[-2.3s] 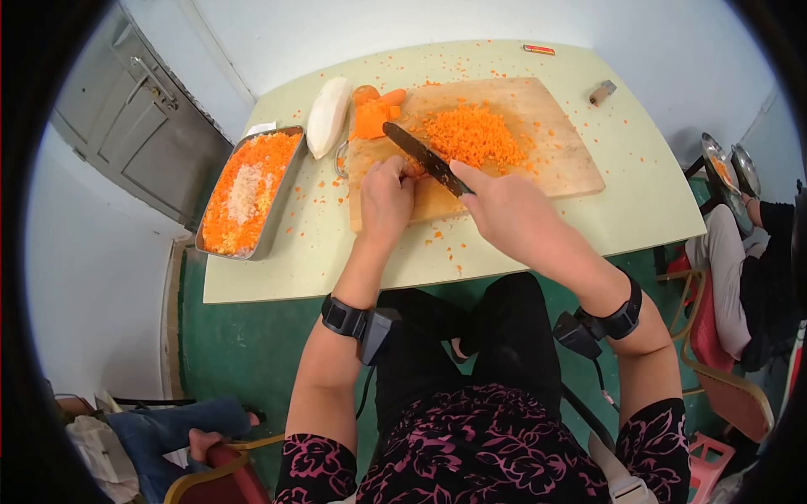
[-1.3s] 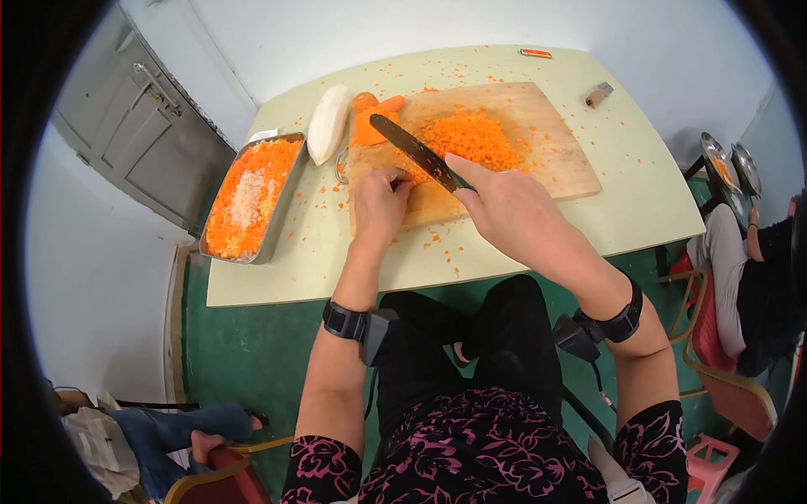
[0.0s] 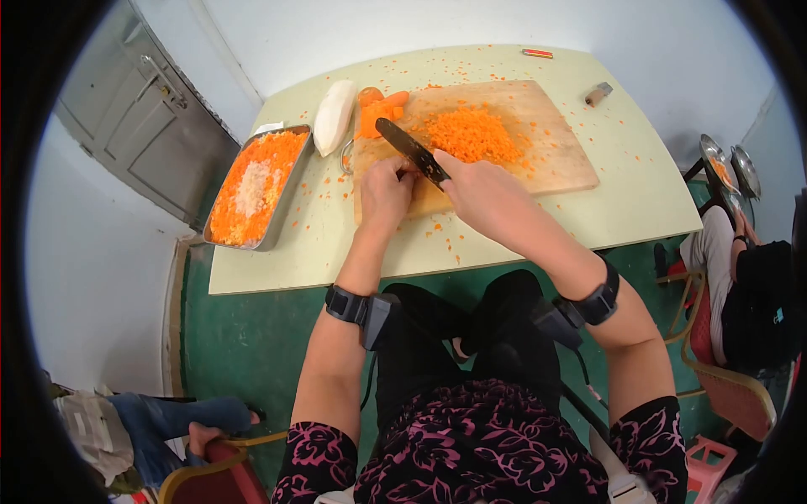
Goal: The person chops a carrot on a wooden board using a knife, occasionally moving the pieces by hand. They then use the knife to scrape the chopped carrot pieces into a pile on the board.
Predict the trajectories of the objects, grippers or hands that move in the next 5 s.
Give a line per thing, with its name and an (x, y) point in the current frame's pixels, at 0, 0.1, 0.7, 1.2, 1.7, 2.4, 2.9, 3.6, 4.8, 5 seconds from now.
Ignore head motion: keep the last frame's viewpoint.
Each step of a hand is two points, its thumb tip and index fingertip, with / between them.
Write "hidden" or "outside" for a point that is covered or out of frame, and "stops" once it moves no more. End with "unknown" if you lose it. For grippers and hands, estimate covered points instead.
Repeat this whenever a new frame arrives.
black kitchen knife: (420, 155) (409, 154) (426, 166) (467, 144) (532, 141) (528, 155) (529, 159) stops
left hand: (410, 176)/(413, 172) (408, 174)/(411, 170) (344, 170)/(343, 161) (367, 174)/(369, 167) (413, 212)/(410, 199) (436, 233)/(431, 233) (444, 159)/(444, 152) (436, 225)/(435, 223) (397, 233)/(396, 228) (413, 224)/(411, 222)
right hand: (448, 187)/(442, 159) (443, 189)/(437, 160) (461, 198)/(456, 167) (500, 172)/(495, 154) (553, 176)/(544, 166) (545, 187)/(538, 170) (543, 195)/(535, 173) (540, 197)/(535, 175) stops

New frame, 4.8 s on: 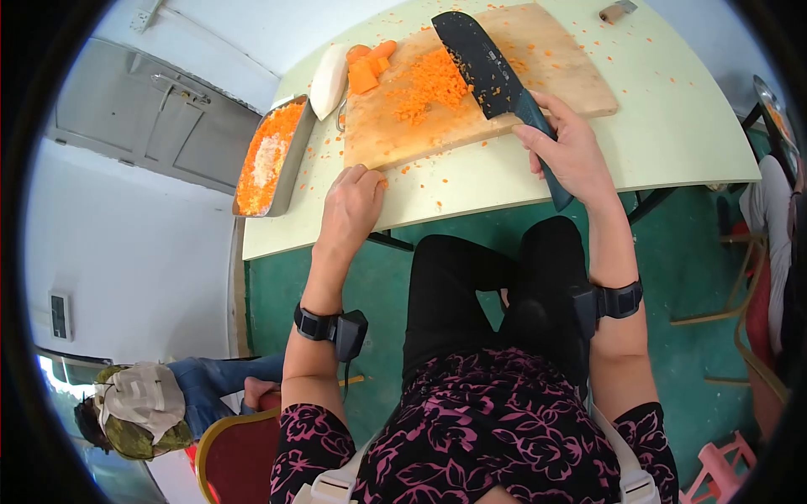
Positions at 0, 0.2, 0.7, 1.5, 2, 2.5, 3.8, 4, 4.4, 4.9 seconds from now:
black kitchen knife: (494, 83) (494, 83) (495, 83) (495, 85) (495, 83) (491, 79) (492, 77) (498, 67) (484, 73) (502, 67)
left hand: (378, 183)/(377, 178) (389, 172)/(387, 170) (417, 138)/(431, 129) (425, 209)/(434, 200) (427, 200)/(430, 193) (394, 92)/(401, 88) (401, 72)/(398, 64) (384, 83)/(378, 68) (382, 87)/(375, 76) (385, 82)/(388, 80)
right hand: (519, 130)/(520, 101) (518, 129)/(519, 102) (516, 130)/(519, 99) (517, 129)/(518, 99) (517, 131)/(520, 101) (517, 132)/(522, 99) (533, 119)/(538, 81) (539, 116)/(542, 82) (520, 127)/(523, 92) (543, 113)/(545, 83)

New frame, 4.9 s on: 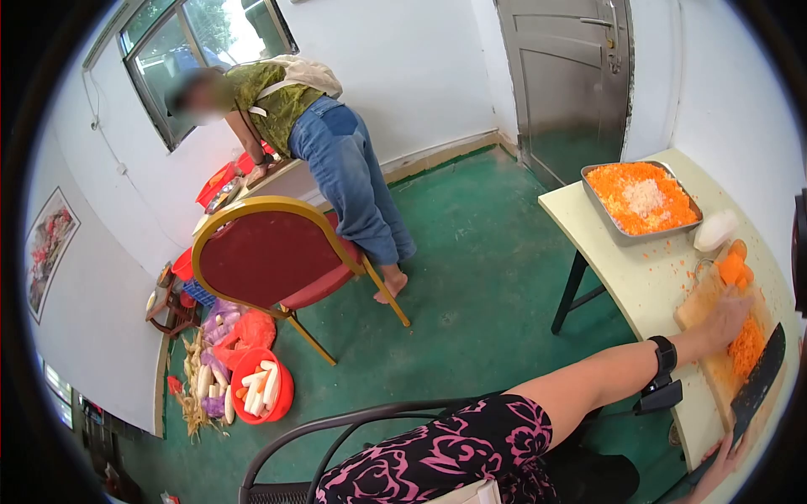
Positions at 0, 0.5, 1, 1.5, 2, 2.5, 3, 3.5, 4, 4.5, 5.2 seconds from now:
black kitchen knife: (755, 391) (756, 388) (756, 388) (756, 388) (757, 385) (757, 385) (755, 388) (756, 388) (757, 384) (755, 389) (749, 354)
left hand: (740, 308)/(742, 310) (735, 317)/(736, 316) (738, 314)/(740, 312) (737, 318)/(739, 315) (739, 317)/(741, 315) (739, 319)/(740, 318) (738, 321)/(739, 321) (737, 320)/(740, 319) (736, 319)/(738, 317) (741, 318)/(748, 313) (710, 299)/(721, 290)
right hand: (733, 434)/(747, 422) (732, 435)/(748, 422) (731, 436)/(746, 423) (731, 436)/(747, 423) (729, 432)/(746, 417) (729, 433)/(746, 418) (730, 439)/(745, 428) (732, 436)/(749, 424) (730, 431)/(744, 416) (729, 434)/(749, 420) (735, 404)/(751, 389)

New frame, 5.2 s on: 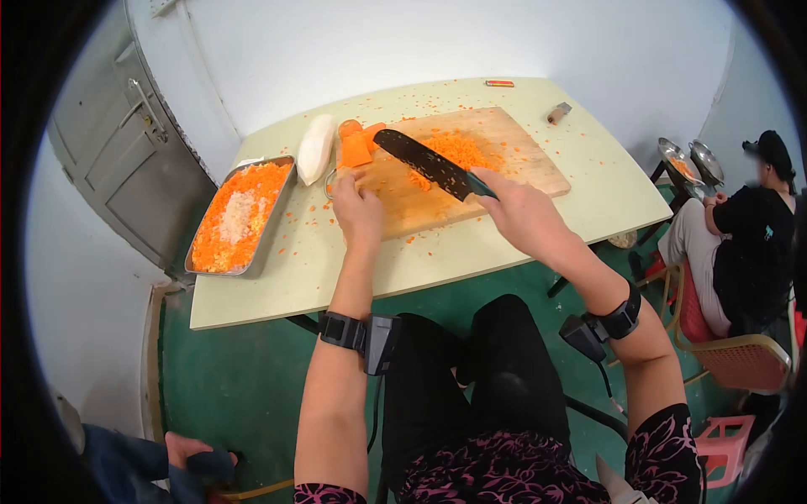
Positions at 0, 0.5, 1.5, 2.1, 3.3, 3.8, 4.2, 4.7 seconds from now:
black kitchen knife: (439, 168) (425, 166) (432, 165) (430, 167) (425, 175) (444, 156) (442, 141) (440, 150)
pile of diced carrot: (456, 154) (454, 151) (446, 150) (447, 152) (444, 150) (444, 154) (434, 162) (439, 161)
left hand: (360, 194)/(360, 175) (358, 187)/(335, 160) (356, 189)/(334, 160) (343, 182)/(319, 170) (310, 185)/(300, 184) (341, 177)/(330, 171) (353, 180)/(346, 173) (351, 182)/(346, 173)
right hand: (484, 200)/(482, 172) (470, 199)/(458, 165) (472, 186)/(457, 155) (469, 189)/(454, 158) (464, 188)/(449, 162) (477, 174)/(471, 147) stops

